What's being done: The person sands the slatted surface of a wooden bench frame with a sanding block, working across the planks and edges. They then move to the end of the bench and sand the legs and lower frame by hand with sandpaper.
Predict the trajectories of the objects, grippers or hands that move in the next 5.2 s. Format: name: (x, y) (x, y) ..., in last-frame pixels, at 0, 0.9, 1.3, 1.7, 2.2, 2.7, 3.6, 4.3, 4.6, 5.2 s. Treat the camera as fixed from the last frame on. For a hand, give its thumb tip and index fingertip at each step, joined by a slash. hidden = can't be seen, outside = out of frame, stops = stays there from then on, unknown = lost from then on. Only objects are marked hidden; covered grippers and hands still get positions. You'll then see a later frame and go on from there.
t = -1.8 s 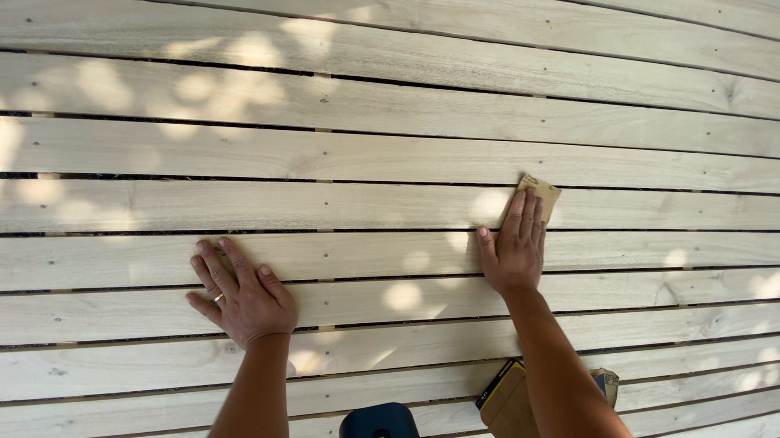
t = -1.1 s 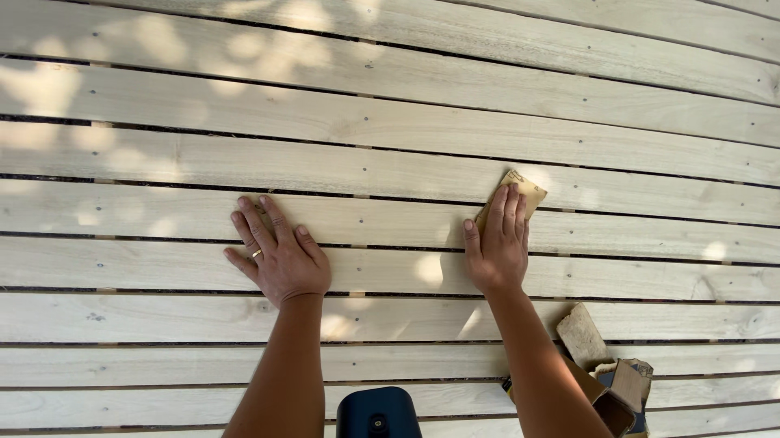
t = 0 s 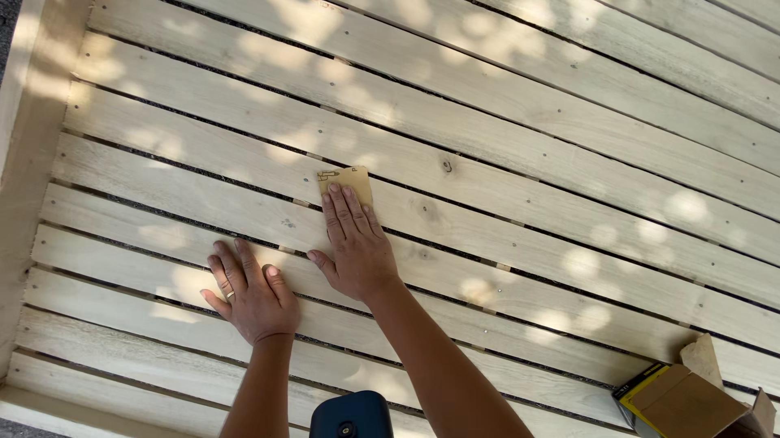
folded black and tan sandpaper: (345, 192) (304, 226) (207, 191) (123, 163) (304, 237) outside outside hidden hidden outside
left hand: (269, 246)/(229, 211) (141, 245)/(88, 230) (128, 236)/(61, 222) (110, 227)/(35, 212) (142, 268)/(110, 245) outside/(42, 345) outside unknown
right hand: (282, 239)/(312, 160) (268, 298)/(265, 219) (188, 272)/(164, 185) (91, 237)/(56, 147) (284, 247)/(298, 222) (6, 347)/(15, 286) unknown

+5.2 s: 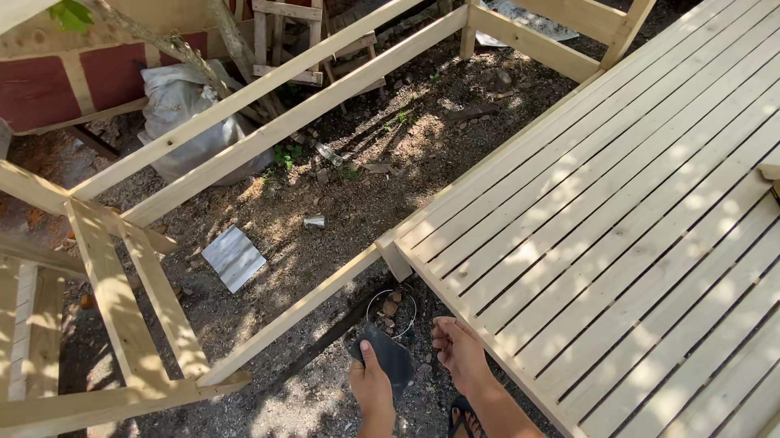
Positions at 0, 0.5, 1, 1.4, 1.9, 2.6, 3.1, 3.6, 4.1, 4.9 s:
folded black and tan sandpaper: (385, 361) (365, 291) (382, 248) (413, 265) (401, 261) (398, 257) (492, 339) outside outside outside
left hand: (360, 335)/(375, 360) (362, 280)/(360, 279) (401, 240)/(394, 224) (429, 275)/(436, 259) (418, 268)/(423, 253) (419, 257)/(421, 243) (508, 365)/(518, 350) (532, 372)/(535, 354) (514, 351)/(535, 342) outside/(600, 425)
right hand: (440, 318)/(433, 321) (420, 274)/(430, 265) (422, 270)/(431, 262) (440, 262)/(446, 250) (435, 262)/(448, 245) (477, 292)/(493, 280) (531, 334)/(530, 318) outside/(614, 434) outside outside

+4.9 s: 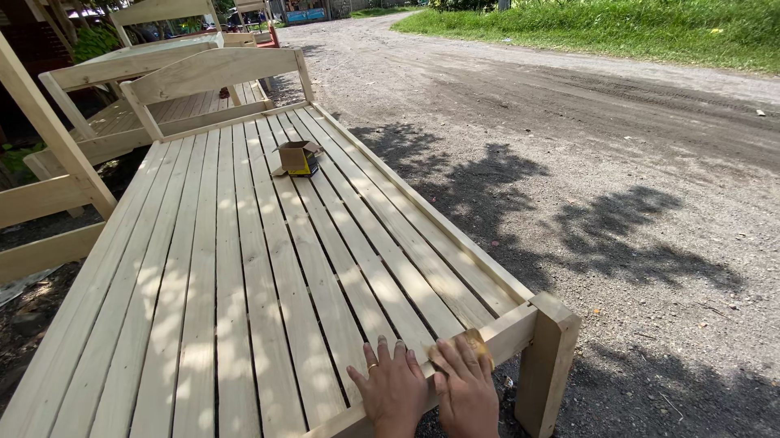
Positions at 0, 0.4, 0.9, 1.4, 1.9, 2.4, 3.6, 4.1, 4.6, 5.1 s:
folded black and tan sandpaper: (464, 352) (483, 341) (609, 318) (574, 331) (568, 318) (554, 308) (555, 306) (539, 299) (545, 298) (528, 319)
left hand: (408, 354)/(397, 346) (405, 352)/(390, 347) (458, 332)/(440, 316) (453, 335)/(439, 321) (452, 333)/(437, 319) (449, 333)/(438, 326) (449, 335)/(436, 328) (449, 332)/(435, 327) (448, 332)/(436, 335) (450, 328)/(436, 315)
right hand: (446, 367)/(441, 342) (474, 353)/(471, 325) (607, 326)/(615, 302) (538, 324)/(540, 303) (538, 319)/(536, 299) (533, 322)/(533, 302) (525, 310)/(523, 295) (535, 314)/(532, 300) (550, 305)/(547, 313) (499, 325)/(496, 304)

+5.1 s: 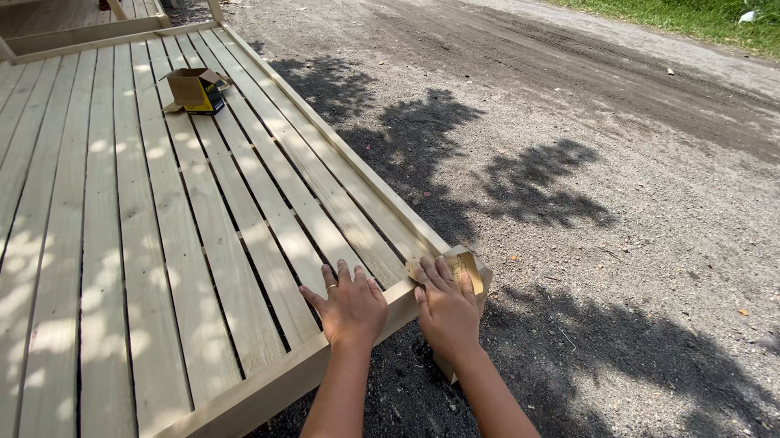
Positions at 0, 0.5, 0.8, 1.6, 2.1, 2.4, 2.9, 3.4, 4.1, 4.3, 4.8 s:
folded black and tan sandpaper: (448, 270) (325, 318) (340, 314) (331, 315) (318, 305) (323, 309) (324, 298) (369, 283) (347, 295) (379, 279) (360, 284)
left hand: (369, 283)/(357, 269) (148, 386)/(129, 375) (156, 386)/(147, 368) (159, 378)/(152, 366) (159, 378)/(156, 367) (162, 377)/(159, 368) stops
right hand: (420, 278)/(418, 256) (302, 352)/(293, 325) (305, 339)/(302, 314) (293, 328)/(289, 312) (304, 330)/(315, 334) (294, 331)/(293, 315) (304, 325)/(316, 328) (342, 299)/(345, 288) (333, 316)/(330, 303) (350, 301)/(348, 287) (333, 310)/(331, 304)

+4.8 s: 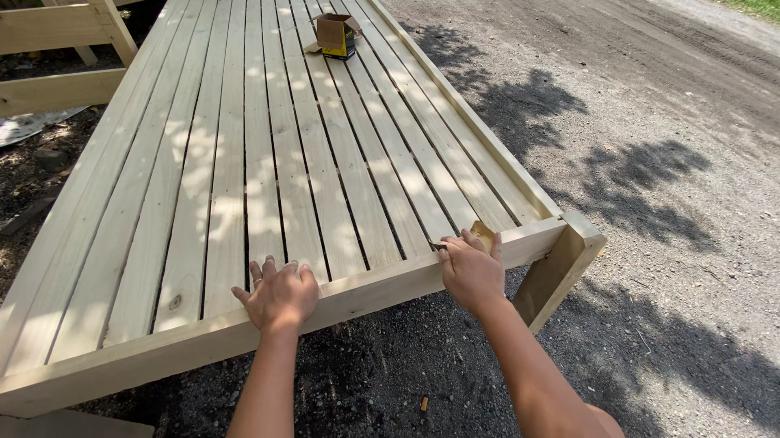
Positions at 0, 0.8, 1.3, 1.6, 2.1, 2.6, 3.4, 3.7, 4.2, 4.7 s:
folded black and tan sandpaper: (472, 238) (511, 244) (495, 252) (441, 253) (442, 255) (426, 246) (415, 250) (492, 237) (486, 244) (465, 249)
left hand: (302, 271)/(296, 268) (349, 264)/(335, 257) (348, 264)/(338, 256) (309, 260)/(301, 246) (304, 269)/(288, 252) (302, 268)/(289, 257) stops
right hand: (445, 255)/(439, 251) (481, 257)/(477, 247) (456, 261)/(460, 239) (411, 274)/(406, 254) (411, 263)/(405, 246) (409, 269)/(405, 258) (379, 269)/(377, 253) (462, 253)/(457, 234) (458, 261)/(454, 240) (440, 268)/(436, 246)

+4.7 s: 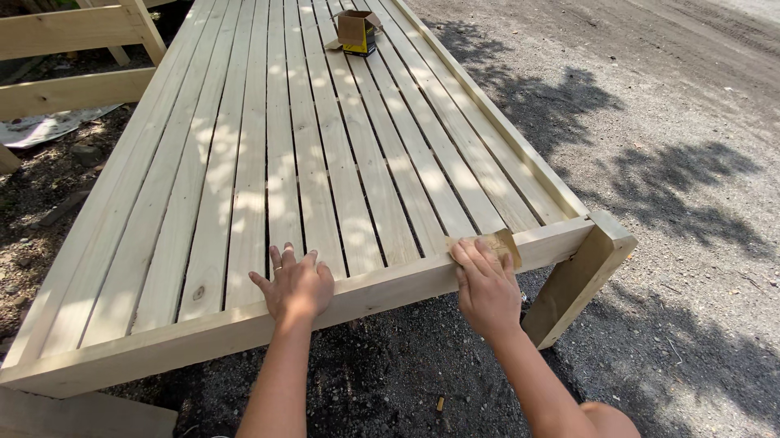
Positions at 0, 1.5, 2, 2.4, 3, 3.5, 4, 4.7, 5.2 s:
folded black and tan sandpaper: (487, 251) (436, 237) (388, 228) (396, 225) (385, 217) (391, 214) (393, 221) (383, 213) (376, 199)
left hand: (318, 269)/(311, 254) (290, 275)/(275, 252) (340, 273)/(315, 230) (339, 272)/(315, 228) (340, 271)/(312, 228) (343, 268)/(315, 228) (343, 271)/(317, 227) (343, 266)/(316, 225) (343, 263)/(315, 224)
right hand: (462, 269)/(457, 247) (441, 230)/(449, 240) (380, 201)/(392, 205) (386, 200)/(395, 205) (373, 200)/(381, 199) (379, 212)/(384, 195) (368, 208)/(376, 205) (358, 196)/(362, 192) (360, 182)/(365, 177)

